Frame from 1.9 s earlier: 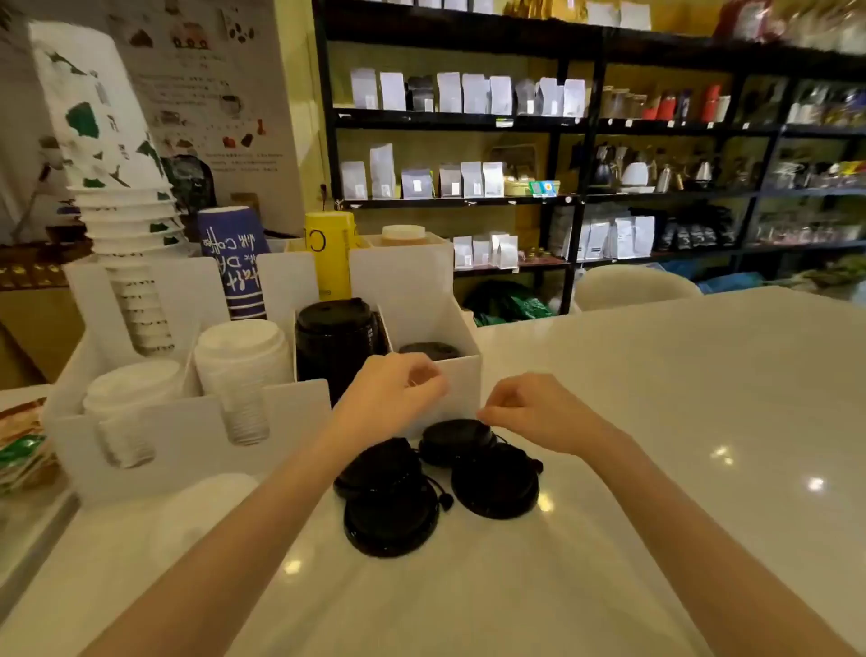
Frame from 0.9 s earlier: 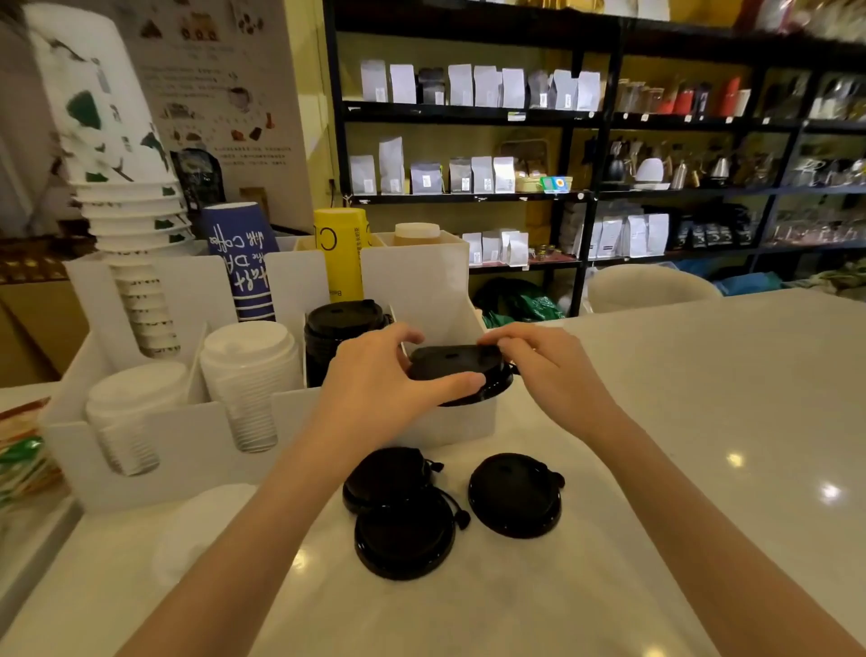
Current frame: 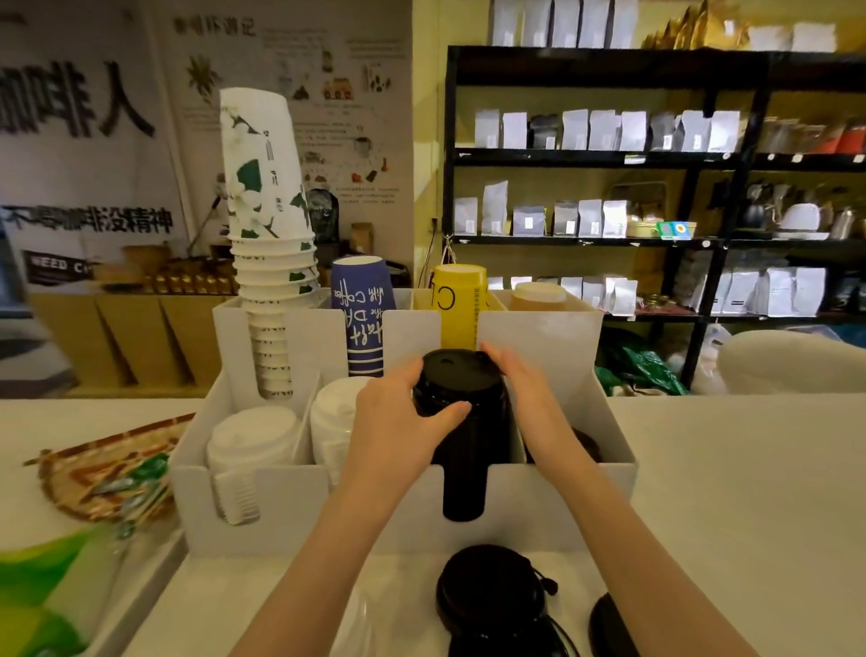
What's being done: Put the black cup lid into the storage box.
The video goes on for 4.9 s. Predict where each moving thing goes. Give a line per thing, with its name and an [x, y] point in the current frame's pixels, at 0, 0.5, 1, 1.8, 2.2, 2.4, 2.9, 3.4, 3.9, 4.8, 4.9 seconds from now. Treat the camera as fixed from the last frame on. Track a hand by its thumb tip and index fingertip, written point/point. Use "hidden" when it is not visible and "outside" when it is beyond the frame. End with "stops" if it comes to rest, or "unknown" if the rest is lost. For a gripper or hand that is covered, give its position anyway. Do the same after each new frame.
black cup lid: [460, 371] [461, 384] [461, 387] [458, 392] [458, 392] [458, 392] [458, 392] hidden hidden hidden hidden
black cup lid: [490, 584] [490, 584] [490, 584] [490, 584] [493, 587] [493, 584] [471, 462] [464, 347] [460, 370] [460, 380] [460, 380]
left hand: [471, 393]/[453, 349] [470, 397]/[454, 361] [472, 403]/[450, 364] [509, 498]/[499, 472] [514, 652]/[497, 573] [514, 635]/[484, 540] [515, 505]/[467, 424] [499, 371]/[453, 323] [484, 391]/[445, 340] [482, 403]/[445, 356] [481, 403]/[446, 354]
right hand: [484, 342]/[469, 342] [521, 352]/[482, 354] [507, 372]/[483, 383] [522, 617]/[535, 526] [514, 636]/[516, 556] [514, 632]/[520, 547] [513, 488]/[518, 419] [505, 352]/[505, 305] [496, 375]/[494, 336] [499, 381]/[484, 346] [496, 383]/[484, 348]

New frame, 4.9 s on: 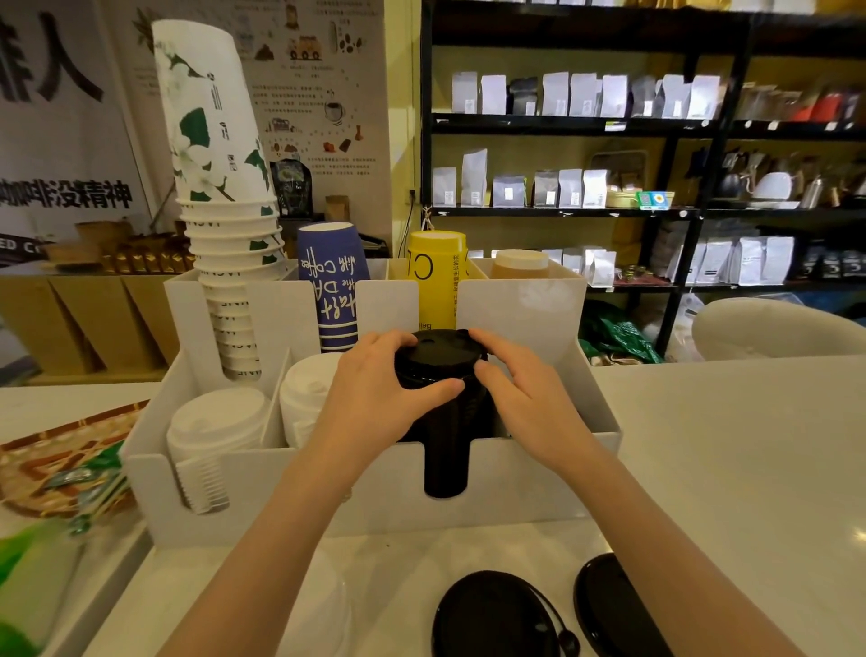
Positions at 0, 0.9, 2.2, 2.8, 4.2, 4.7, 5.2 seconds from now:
black cup lid: [616, 608] [616, 608] [660, 589] [537, 364] [442, 344] [442, 347] [439, 352]
left hand: [462, 375]/[424, 326] [540, 410]/[515, 351] [702, 644]/[668, 530] [566, 395]/[524, 318] [448, 351]/[434, 314] [449, 354]/[434, 315] [492, 408]/[488, 368]
right hand: [477, 354]/[464, 318] [603, 444]/[604, 383] [716, 594]/[683, 540] [604, 352]/[581, 316] [485, 332]/[454, 343] [479, 355]/[463, 325] [518, 490]/[519, 410]

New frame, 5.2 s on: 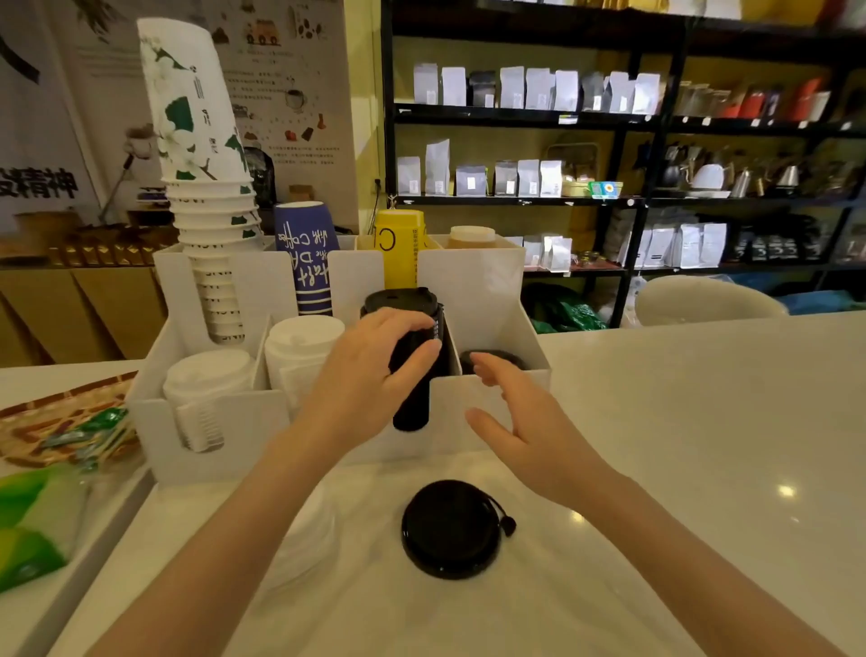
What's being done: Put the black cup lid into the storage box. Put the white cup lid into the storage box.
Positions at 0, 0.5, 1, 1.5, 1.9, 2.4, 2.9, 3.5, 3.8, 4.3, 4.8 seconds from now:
black cup lid: [451, 528] [450, 515] [452, 503] [438, 397] [408, 289] [400, 292] stops
stack of white cup lids: [300, 535] [300, 535] [300, 535] [300, 535] [300, 535] [300, 535] [300, 535] [300, 535] [300, 535] [300, 535] [274, 526]
left hand: [439, 334]/[438, 309] [474, 545]/[448, 458] [475, 549]/[443, 456] [471, 436]/[426, 347] [440, 300]/[379, 235] [424, 305]/[369, 250] [414, 309]/[376, 261] [411, 300]/[367, 252] [365, 297]/[337, 254] [245, 452]/[201, 405] [304, 591]/[242, 472]
right hand: [462, 400]/[464, 343] [481, 511]/[481, 452] [491, 500]/[470, 482] [482, 377]/[458, 359] [453, 266]/[430, 251] [444, 271]/[414, 265] [440, 277]/[411, 279] [444, 287]/[437, 267] [407, 285]/[415, 240] [292, 433]/[275, 394] [280, 479]/[274, 478]

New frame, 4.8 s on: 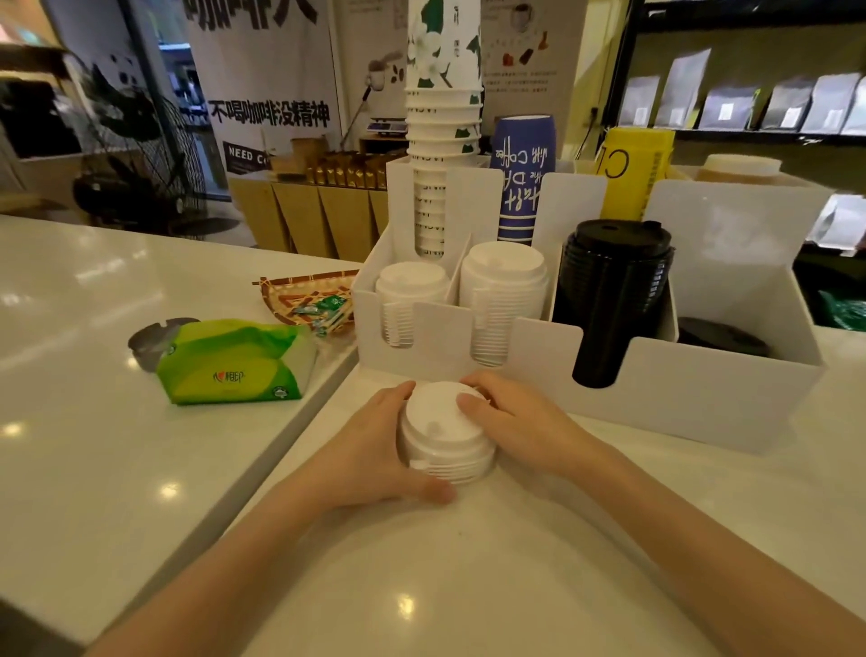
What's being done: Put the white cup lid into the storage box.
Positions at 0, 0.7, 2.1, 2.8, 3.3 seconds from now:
stack of white cup lids: [447, 429] [434, 381] [404, 249] stops
left hand: [460, 495]/[424, 374] [439, 439]/[422, 335] [412, 278]/[398, 236] [417, 279]/[396, 239] [421, 279]/[402, 241]
right hand: [456, 391]/[449, 388] [453, 359]/[443, 346] [419, 235]/[430, 238] [422, 235]/[431, 243] [430, 240]/[429, 248]

